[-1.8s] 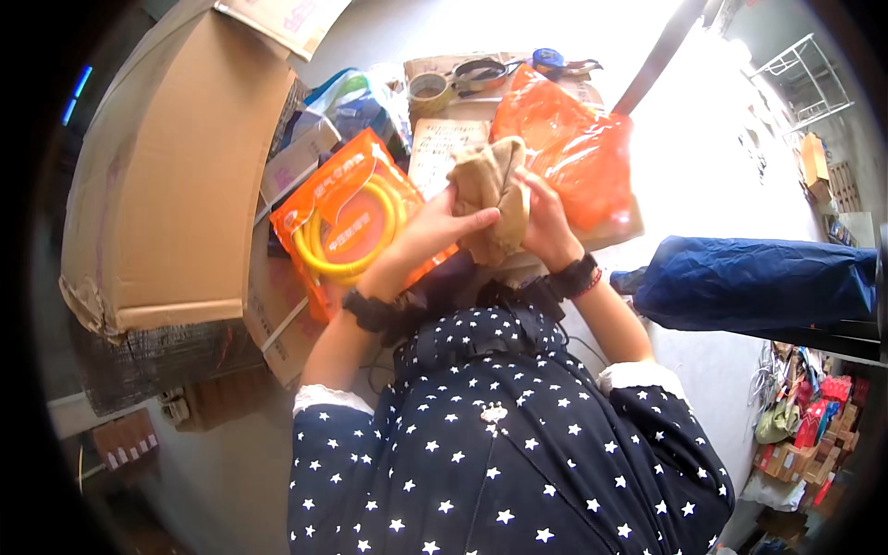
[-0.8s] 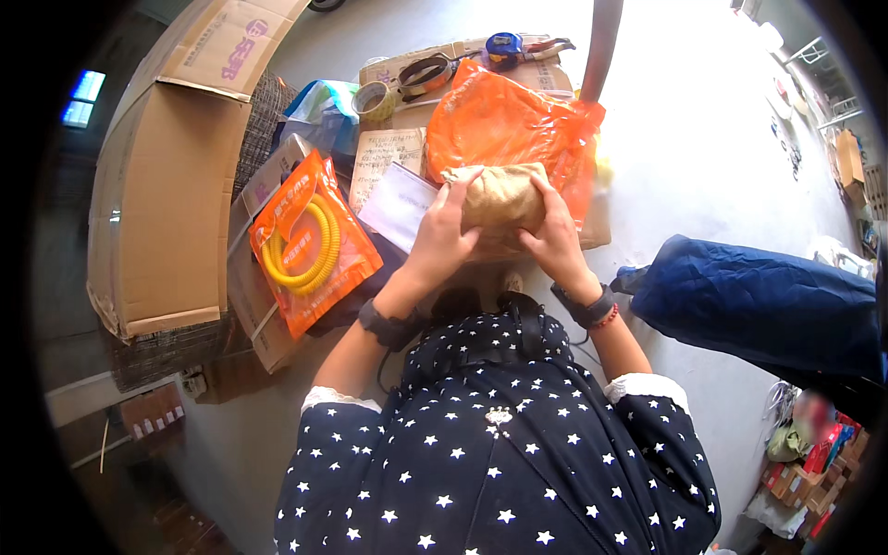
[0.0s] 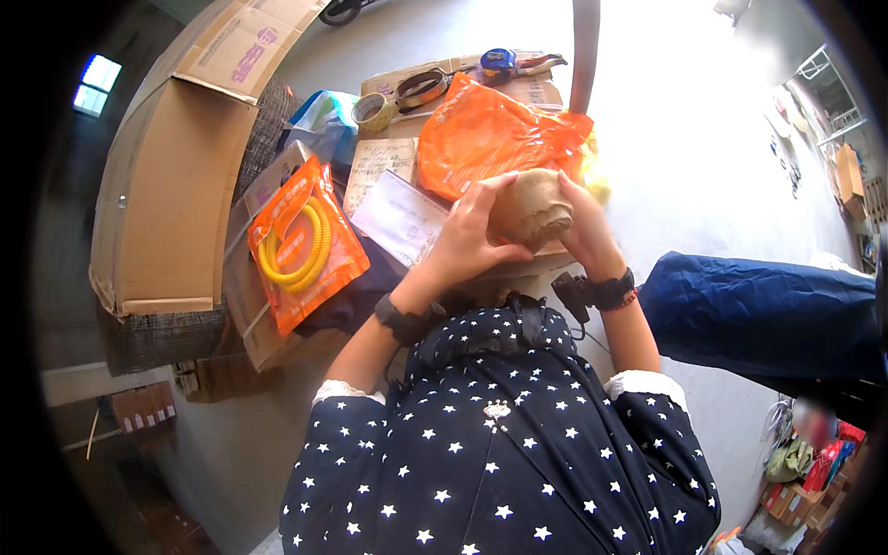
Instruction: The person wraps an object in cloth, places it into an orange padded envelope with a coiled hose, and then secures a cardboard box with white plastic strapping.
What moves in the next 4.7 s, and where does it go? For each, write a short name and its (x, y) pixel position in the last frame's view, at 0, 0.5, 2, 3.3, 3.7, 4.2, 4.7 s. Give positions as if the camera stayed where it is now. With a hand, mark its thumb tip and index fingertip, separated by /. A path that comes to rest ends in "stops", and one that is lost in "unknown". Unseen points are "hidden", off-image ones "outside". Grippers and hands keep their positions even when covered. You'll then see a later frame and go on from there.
tan cloth: (530, 208) (479, 199) (487, 234) (561, 145) (511, 174) (544, 166) (528, 118)
orange packet with coiled yellow hose: (502, 142) (502, 142) (502, 142) (492, 158) stops
left hand: (528, 246)/(516, 176) (447, 202)/(464, 178) (450, 221)/(458, 209) (456, 196)/(453, 195) (469, 205)/(468, 202) (477, 202)/(465, 206) (483, 206)/(480, 214)
right hand: (553, 184)/(535, 172) (539, 179)/(536, 144) (534, 206)/(520, 201) (566, 158)/(556, 118) (494, 187)/(494, 157) (528, 175)/(527, 143) (516, 105)/(523, 94)

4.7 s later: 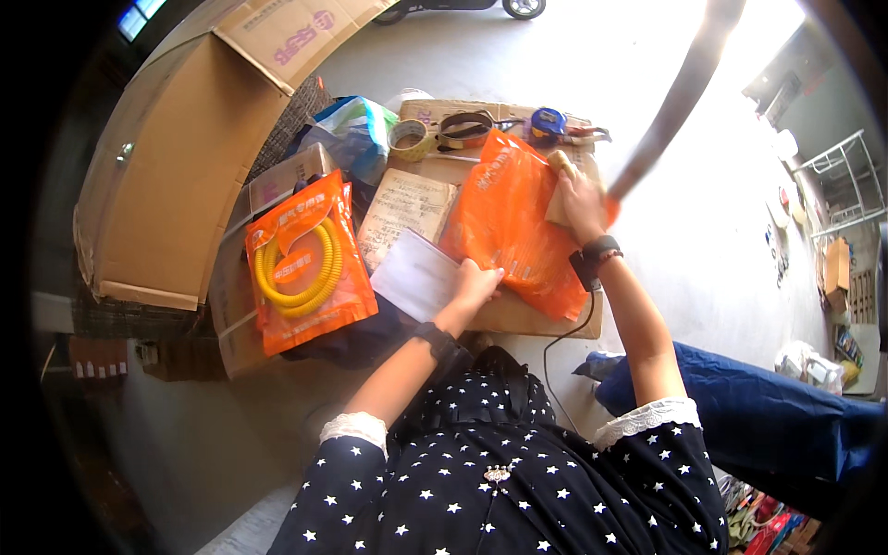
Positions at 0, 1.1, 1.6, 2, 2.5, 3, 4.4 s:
tan cloth: (566, 190) (488, 217) (507, 236) (528, 262) (588, 290) (584, 301) (624, 323)
orange packet with coiled yellow hose: (524, 222) (542, 220) (549, 226) (546, 224) stops
white paper pad: (416, 275) (416, 275) (416, 275) (416, 275) (416, 275) (437, 277) (419, 209)
left hand: (502, 269)/(495, 275) (485, 269)/(472, 286) (487, 221)/(498, 210) (476, 222)/(494, 206) (451, 251)/(465, 235) (414, 239)/(416, 231) (526, 271)/(532, 255)
right hand: (559, 175)/(567, 163) (454, 257)/(464, 253) (479, 280)/(487, 275) (523, 315)/(526, 309) (582, 313)/(580, 309) (571, 307)/(573, 308) (628, 315)/(644, 294)

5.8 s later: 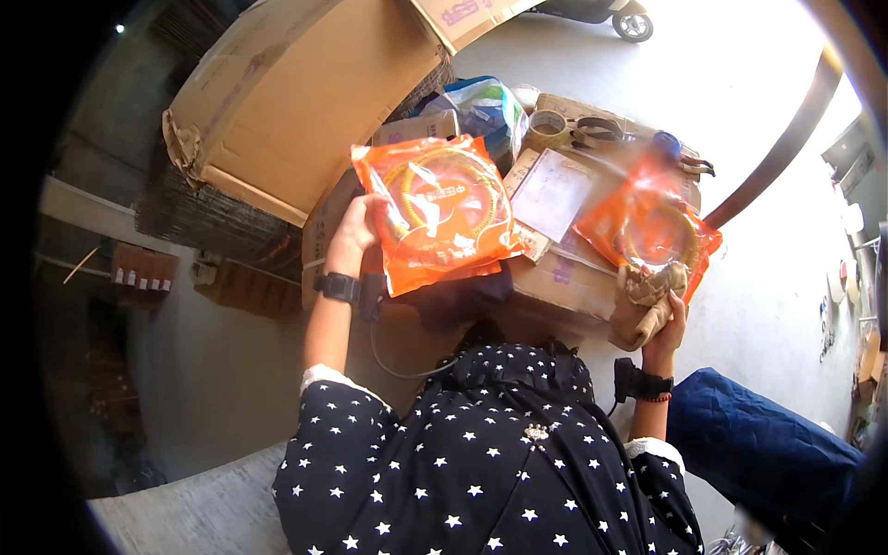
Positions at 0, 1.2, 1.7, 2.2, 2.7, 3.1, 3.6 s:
tan cloth: (647, 298) (413, 177) (412, 169) (431, 155) (515, 174) (491, 127) (450, 169)
orange packet with coiled yellow hose: (438, 208) (434, 222) stops
left hand: (384, 201)/(385, 197) (402, 215)/(396, 206) (396, 209)/(394, 208) (397, 211)/(396, 215) stops
right hand: (673, 292)/(655, 267) (382, 203)/(380, 184) (395, 193)/(385, 183) (418, 162)/(431, 149) (506, 174)/(508, 158) (483, 145)/(482, 139) (451, 183)/(442, 172)

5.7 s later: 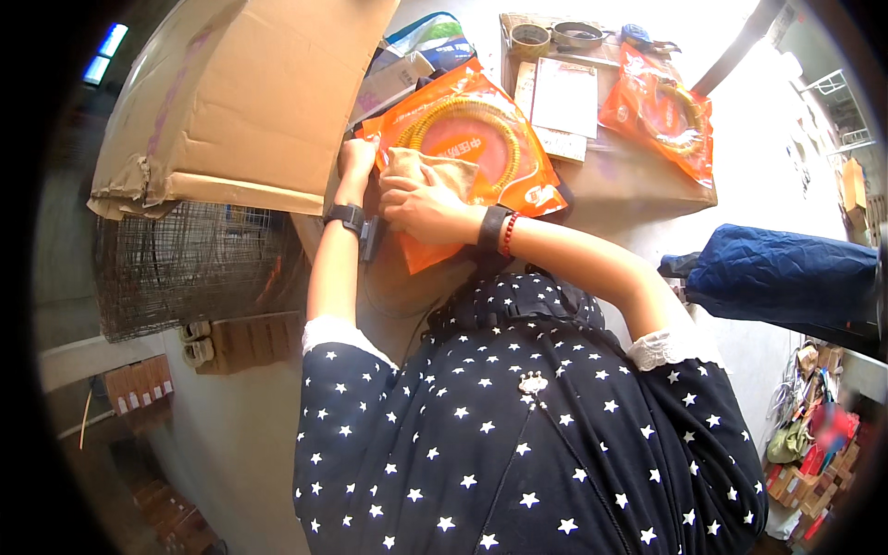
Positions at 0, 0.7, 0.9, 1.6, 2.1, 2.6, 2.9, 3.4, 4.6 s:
tan cloth: (433, 180) (451, 199) (486, 183) (534, 140) (536, 170) (609, 188) (664, 89) (627, 96) (654, 143)
left hand: (377, 136)/(375, 142) (370, 137)/(363, 146) (373, 135)/(364, 145) (477, 202)/(463, 162) (476, 209)/(464, 171) (467, 213)/(457, 175) (547, 156)/(548, 123) (589, 108)/(587, 102) (638, 183)/(636, 177)
right hand: (403, 226)/(391, 219) (457, 243)/(429, 246) (495, 227)/(472, 227) (550, 170)/(533, 147) (549, 194)/(538, 157) (615, 196)/(609, 165) (657, 103)/(653, 77) (603, 116)/(595, 99) (662, 177)/(650, 172)

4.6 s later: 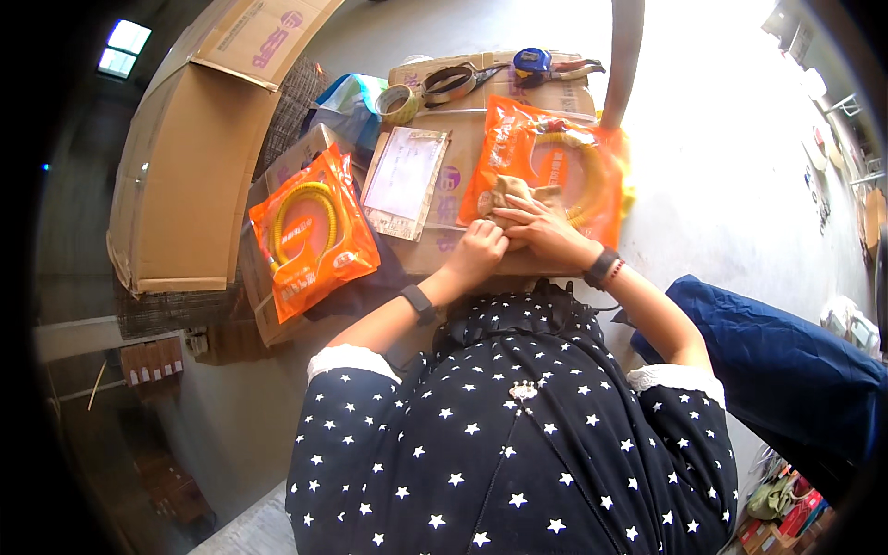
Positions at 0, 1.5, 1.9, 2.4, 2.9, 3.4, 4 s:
tan cloth: (519, 204) (563, 129) (578, 164) (629, 254) (619, 217) (653, 277) (624, 259)
orange packet with coiled yellow hose: (547, 173) (565, 219) (564, 217) (549, 219) (546, 220) (554, 220) (558, 221)
left hand: (500, 251)/(498, 244) (537, 178)/(541, 163) (534, 182)/(533, 154) (533, 186)/(538, 161) (533, 183)/(540, 150) (531, 187)/(537, 150) (538, 183)/(542, 147)
right hand: (525, 245)/(508, 240) (573, 144)/(560, 131) (598, 186)/(582, 159) (633, 265)/(626, 243) (630, 249)/(626, 217) (661, 282)/(658, 262) (632, 253)/(625, 248)

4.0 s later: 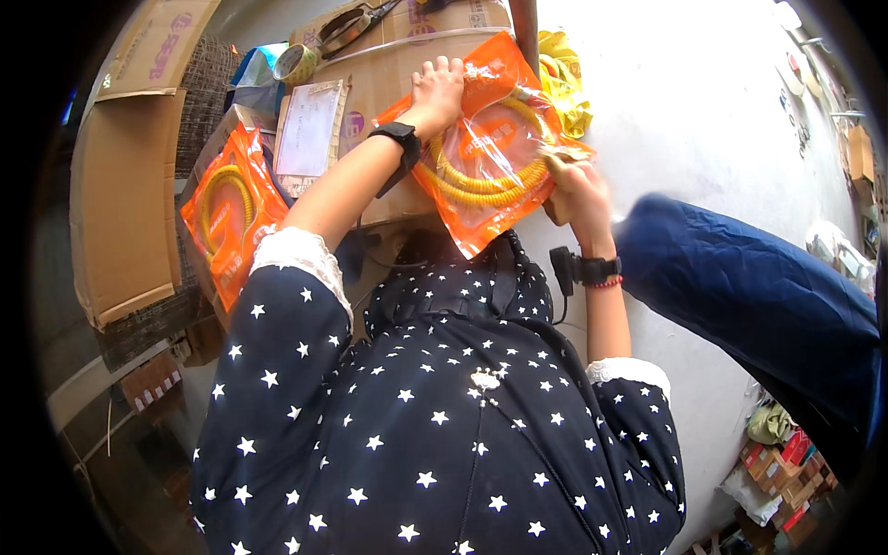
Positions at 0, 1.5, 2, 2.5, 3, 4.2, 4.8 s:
tan cloth: (563, 178) (525, 210) (561, 173) (540, 232) (583, 220) (407, 101) (368, 131)
orange packet with coiled yellow hose: (483, 146) (478, 124) (479, 128) (481, 126) (474, 124) (480, 122) (468, 127)
left hand: (456, 109)/(454, 70) (511, 128)/(535, 82) (514, 126)/(532, 88) (515, 125)/(538, 81) (447, 175)/(452, 159) (502, 203)/(476, 150) (487, 194)/(467, 158)
right hand: (572, 170)/(564, 166) (532, 236)/(519, 219) (552, 201)/(541, 172) (545, 250)/(532, 238) (597, 191)/(572, 184) (406, 138)/(395, 118) (360, 122)/(365, 128)

